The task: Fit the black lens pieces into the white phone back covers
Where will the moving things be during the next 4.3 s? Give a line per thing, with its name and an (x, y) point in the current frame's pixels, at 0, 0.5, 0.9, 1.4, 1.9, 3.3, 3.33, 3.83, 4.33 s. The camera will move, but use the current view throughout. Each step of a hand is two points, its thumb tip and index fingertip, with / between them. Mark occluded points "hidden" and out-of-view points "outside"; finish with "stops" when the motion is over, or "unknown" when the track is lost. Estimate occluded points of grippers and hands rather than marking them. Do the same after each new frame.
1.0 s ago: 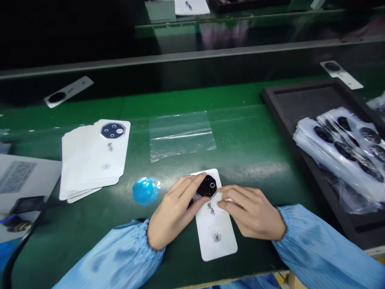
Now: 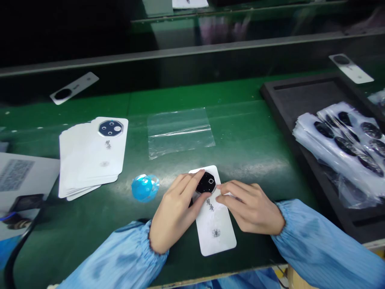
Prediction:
black round lens piece: (206, 182) (208, 182) (210, 182) (212, 181) (212, 179) (214, 178) (214, 178) (211, 183) (207, 184)
crumpled white wipe: hidden hidden (236, 186) hidden hidden (231, 180) (231, 180) (228, 185) (227, 187)
left hand: (207, 192)/(208, 170) (209, 191)/(211, 170) (211, 190)/(215, 169) (210, 190)/(215, 166) (206, 197)/(204, 167) (198, 189)/(193, 167) (196, 186)/(194, 169) (192, 186)/(189, 190) (192, 186)/(187, 196)
right hand: (229, 199)/(219, 201) (229, 198)/(220, 200) (233, 185)/(222, 185) (228, 196)/(213, 193) (213, 199)/(202, 192) (210, 189)/(213, 184) (209, 189)/(212, 183) (206, 196)/(213, 190) (205, 195)/(212, 191)

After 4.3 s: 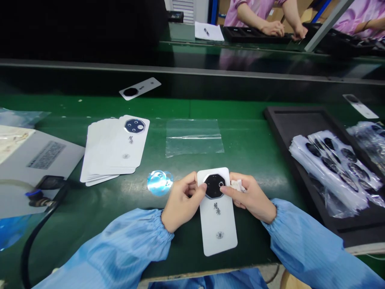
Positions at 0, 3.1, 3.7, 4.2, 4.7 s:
black round lens piece: (215, 185) (258, 95) (258, 95) hidden hidden
white phone back cover: (217, 211) (260, 104) (260, 104) hidden hidden
crumpled white wipe: (237, 185) (238, 141) (235, 140) (233, 138) (231, 135)
empty clear plastic sheet: (194, 136) (194, 136) (206, 135) (199, 132) (201, 134)
left hand: (208, 182)/(202, 191) (168, 239)/(183, 221) (196, 145)/(197, 126) (181, 137)/(179, 126) (179, 130)/(174, 123)
right hand: (220, 190)/(223, 189) (230, 143)/(228, 139) (230, 137)/(224, 132) unknown

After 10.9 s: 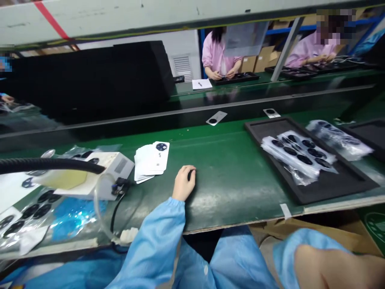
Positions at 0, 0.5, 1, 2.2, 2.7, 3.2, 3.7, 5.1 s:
crumpled white wipe: hidden outside (308, 146) (250, 186) (236, 184) (248, 178) (256, 174) (256, 174)
clear sheet of black lens pieces: hidden hidden (293, 157) (233, 185) (222, 186) (217, 179) (213, 181) (205, 185)
left hand: (194, 170)/(197, 169) (283, 149)/(283, 143) (282, 146)/(282, 143) (220, 179)/(217, 166) (209, 216)/(210, 203) (203, 189)/(205, 189) (199, 192)/(202, 189) (205, 165)/(206, 166)

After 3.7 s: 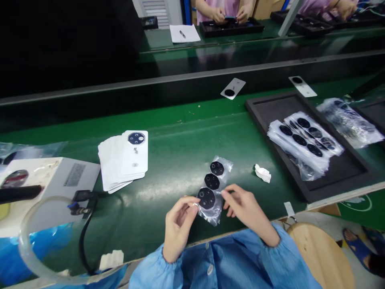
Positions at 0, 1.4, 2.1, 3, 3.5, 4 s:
clear sheet of black lens pieces: (212, 188) (205, 208) (210, 195) (192, 158) (194, 170) (194, 171)
clear plastic cover film: hidden hidden hidden (192, 158) (194, 170) (194, 171)
left hand: (197, 207)/(199, 203) (203, 177)/(205, 179) (186, 189)/(185, 192) (173, 183)/(180, 181) (171, 199)/(171, 189) (178, 200)/(180, 202)
right hand: (225, 189)/(225, 188) (207, 179)/(206, 183) (215, 160)/(216, 170) (229, 159)/(226, 165) (220, 191)/(214, 192) (219, 192)/(214, 193)

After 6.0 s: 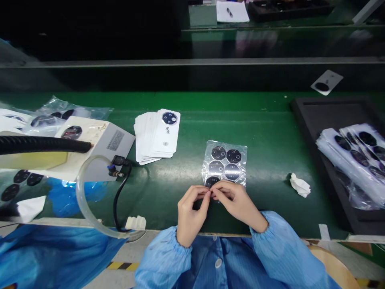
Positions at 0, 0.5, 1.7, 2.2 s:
clear sheet of black lens pieces: (224, 170) (224, 169) (222, 170) (219, 176)
left hand: (210, 194)/(212, 193) (205, 194)/(208, 196) (206, 193)/(206, 181) (203, 189)/(205, 174)
right hand: (213, 191)/(209, 194) (210, 194)/(204, 198) (209, 189)/(208, 179) (240, 172)/(229, 170)

